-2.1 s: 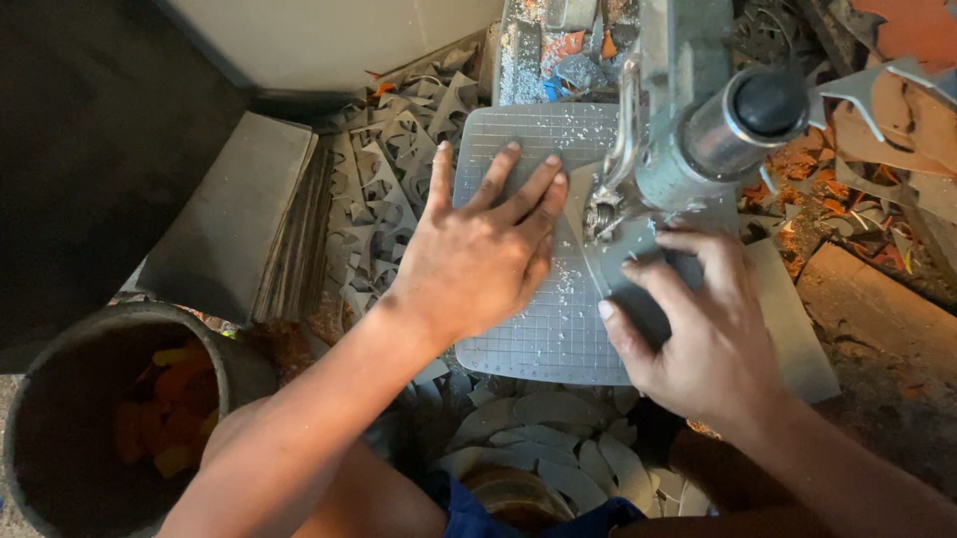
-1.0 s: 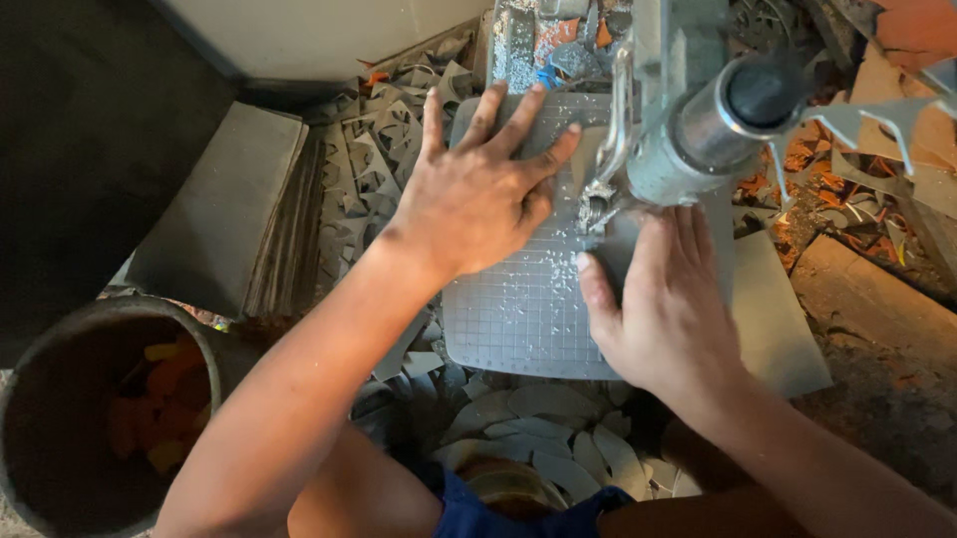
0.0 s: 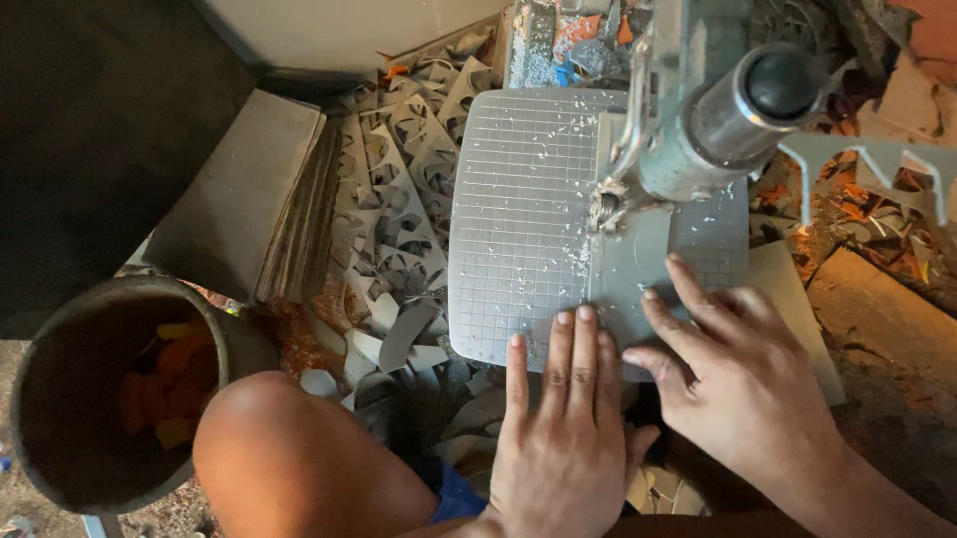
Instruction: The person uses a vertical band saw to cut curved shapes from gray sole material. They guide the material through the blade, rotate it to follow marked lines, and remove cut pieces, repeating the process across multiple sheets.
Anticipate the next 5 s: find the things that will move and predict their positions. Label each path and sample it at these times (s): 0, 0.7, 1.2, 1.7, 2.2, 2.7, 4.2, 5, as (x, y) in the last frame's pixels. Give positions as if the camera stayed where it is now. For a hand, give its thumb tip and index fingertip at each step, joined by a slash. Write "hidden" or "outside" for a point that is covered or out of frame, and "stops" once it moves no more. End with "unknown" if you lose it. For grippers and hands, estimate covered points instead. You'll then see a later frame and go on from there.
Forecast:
gray sheet remnant with jagged strip: (636, 257) (636, 261) (633, 256) (629, 250) (627, 246) (629, 242) (631, 224) (646, 228)
left hand: (652, 431)/(597, 336) (666, 431)/(585, 306) (660, 396)/(581, 282) (635, 394)/(567, 278) (628, 392)/(565, 245) (605, 416)/(565, 224) (573, 209)/(583, 192) (581, 361)/(575, 316)
right hand: (636, 358)/(652, 299) (623, 332)/(644, 281) (620, 309)/(645, 254) (619, 288)/(649, 239) (616, 272)/(645, 231) (604, 259)/(640, 229) (645, 276)/(646, 178) (627, 267)/(670, 209)

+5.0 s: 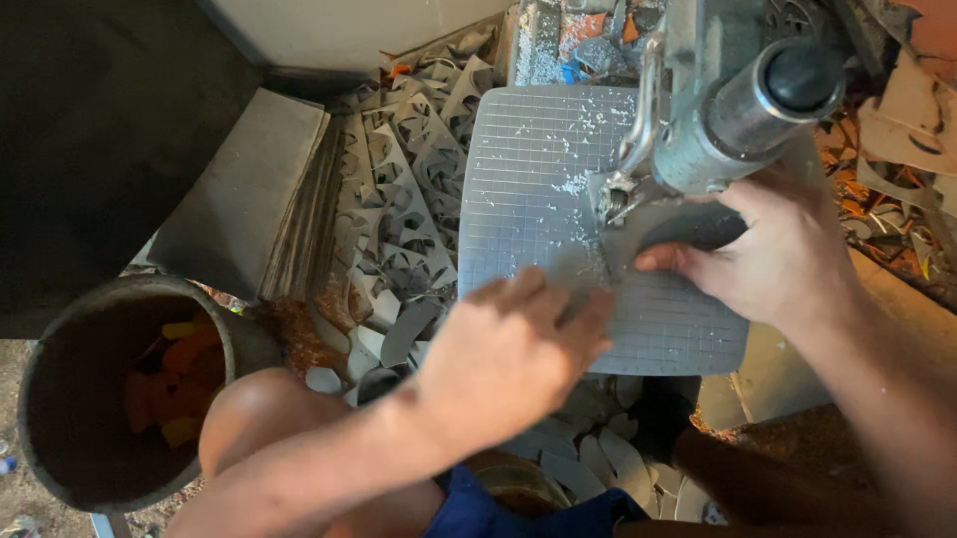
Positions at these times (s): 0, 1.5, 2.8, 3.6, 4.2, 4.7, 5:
gray sheet remnant with jagged strip: (658, 224) (677, 280) (674, 277) (691, 274) (770, 262) (811, 273) (817, 273)
curved gray cut sole piece: hidden hidden hidden hidden (939, 96) (906, 132) (891, 148)
left hand: (593, 356)/(587, 311) (635, 393)/(595, 261) (618, 318)/(588, 205) (632, 267)/(590, 145) (615, 271)/(572, 159) (610, 270)/(575, 161) (606, 274)/(575, 167)
right hand: (639, 263)/(682, 205) (676, 305)/(711, 255) (654, 277)/(684, 224) (648, 220)/(685, 181) (771, 223)/(806, 206) (829, 201)/(815, 215) (829, 195)/(816, 216)

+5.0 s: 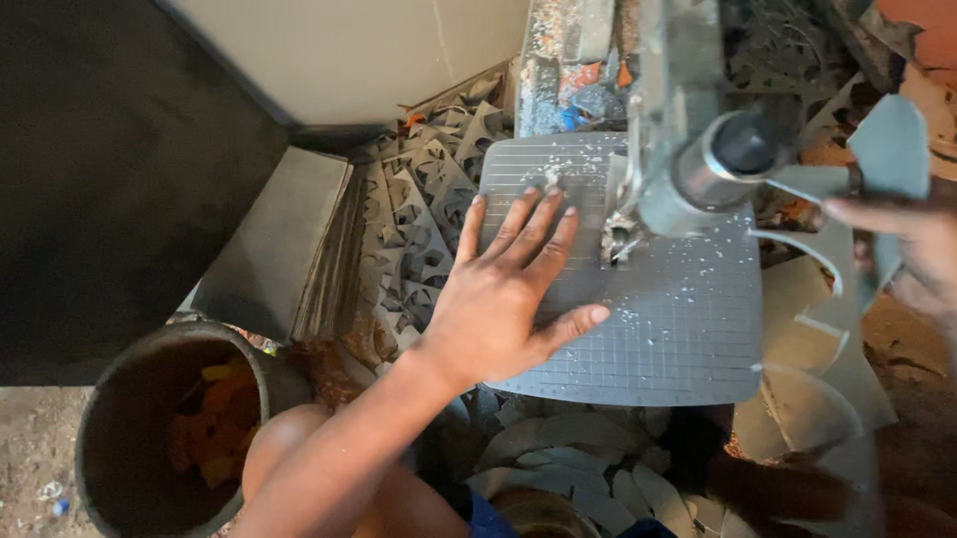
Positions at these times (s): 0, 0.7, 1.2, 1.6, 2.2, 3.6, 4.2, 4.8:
gray sheet remnant with jagged strip: (830, 291) (891, 174) hidden hidden hidden hidden hidden hidden
rectangular gray sheet with traced outlines: (815, 356) (815, 356) (815, 356) (815, 356) (815, 356) (622, 514) (464, 428) (468, 390)
left hand: (601, 315)/(565, 215) (593, 296)/(568, 229) (600, 291)/(575, 227) (596, 294)/(574, 233) (613, 295)/(594, 219) outside (562, 483)/(598, 412) (572, 445)/(595, 381)
right hand: (833, 213)/(824, 234) (862, 170)/(877, 160) (842, 276)/(885, 261) (693, 457)/(691, 419) (862, 391)/(908, 359) (753, 467)/(740, 411) (671, 441)/(648, 389) (684, 418)/(649, 335)

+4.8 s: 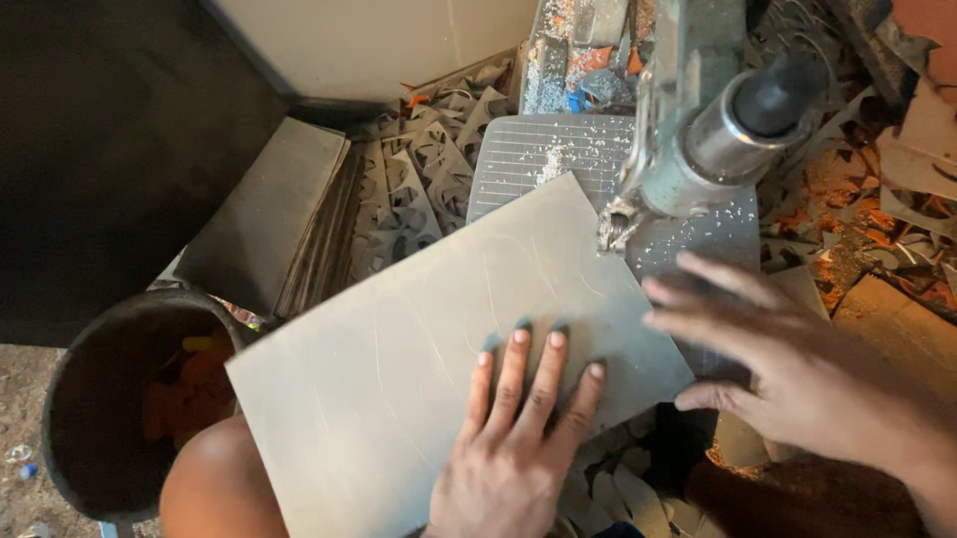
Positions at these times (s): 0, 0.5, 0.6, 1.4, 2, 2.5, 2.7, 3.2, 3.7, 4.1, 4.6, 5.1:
rectangular gray sheet with traced outlines: (461, 366) (436, 291) (439, 286) (436, 227) (437, 202) (440, 189) (441, 190) (437, 184) (436, 178) (437, 173) (441, 164) (442, 158)
left hand: (564, 431)/(593, 365) (504, 370)/(556, 314) (504, 365)/(555, 308) (478, 297)/(533, 253) (457, 278)/(532, 238) (458, 258)/(528, 221) (463, 254)/(527, 217) (468, 249)/(527, 209) (467, 244)/(527, 202) (471, 240)/(529, 194) (471, 224)/(532, 181) (470, 217)/(534, 176)
right hand: (681, 411)/(652, 323) (637, 397)/(640, 195) (633, 399)/(640, 191) (598, 371)/(632, 170) (578, 355)/(630, 158) (577, 339)/(633, 173) (581, 334)/(627, 191) (592, 327)/(636, 136) (589, 313)/(634, 111) (593, 308)/(644, 103) (598, 303)/(647, 107) (603, 295)/(651, 106)

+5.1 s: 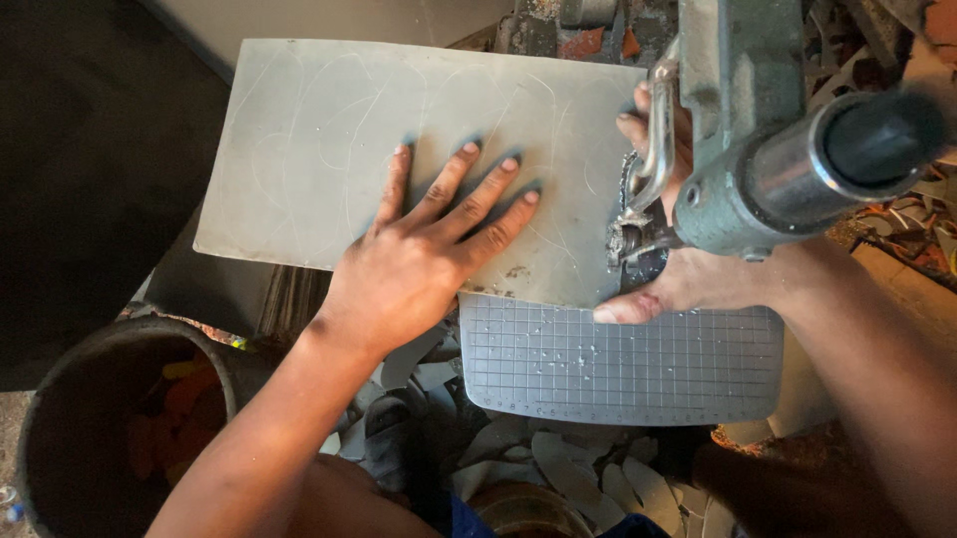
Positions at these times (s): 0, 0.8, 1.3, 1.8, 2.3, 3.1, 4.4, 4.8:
rectangular gray sheet with traced outlines: (425, 169) (420, 168) (399, 213) (402, 212) (406, 256) (419, 332) (430, 369) (511, 457)
left hand: (464, 244)/(532, 196) (460, 244)/(526, 191) (451, 318)/(519, 231) (477, 344)/(521, 289) (512, 349)/(538, 296) (558, 378)/(560, 309) (590, 368)/(562, 298) (584, 440)/(564, 365)
right hand: (615, 318)/(658, 108) (609, 307)/(668, 79) (634, 301)/(642, 111) (626, 311)/(622, 132) (640, 303)/(620, 160) (646, 297)/(654, 270) outside (623, 537)/(600, 502)

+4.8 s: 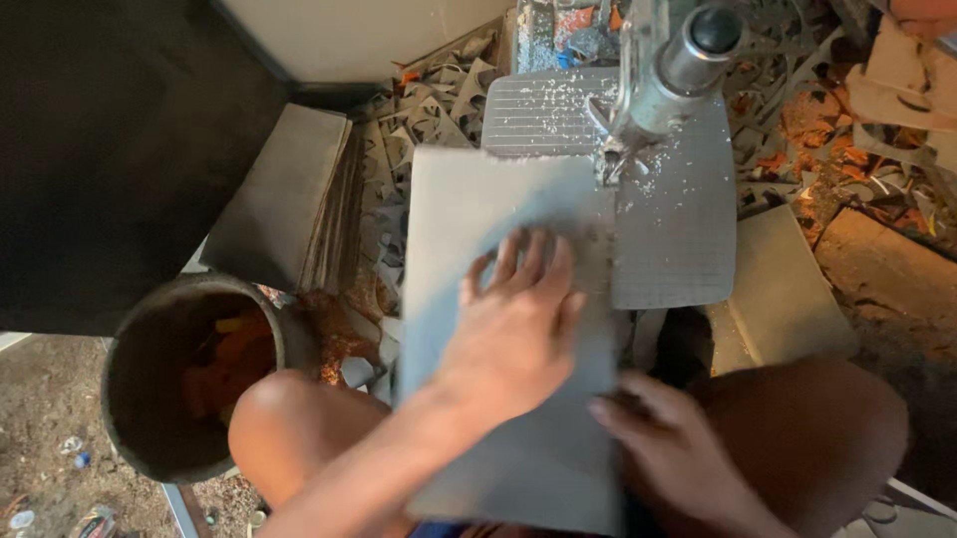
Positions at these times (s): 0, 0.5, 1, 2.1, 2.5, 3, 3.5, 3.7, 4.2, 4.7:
rectangular gray sheet with traced outlines: (511, 336) (676, 369) (709, 337) (715, 317) (712, 316) (722, 304) (718, 282) (723, 275) (733, 253) (747, 223)
left hand: (570, 300)/(555, 244) (515, 296)/(516, 264) (574, 297)/(566, 233) (564, 274)/(571, 208) (558, 266)/(570, 201) (561, 249)/(574, 184) (571, 230)/(569, 151) (572, 226)/(569, 145) (595, 218)/(567, 135) (621, 205)/(563, 130)
right hand: (606, 411)/(589, 392) (801, 353)/(811, 348) (843, 359)/(924, 331) (817, 379)/(888, 349) (812, 384)/(886, 356) (811, 379)/(878, 350) (814, 364)/(876, 334) (818, 347)/(880, 315) (834, 302)/(886, 279) (860, 217)/(895, 182)

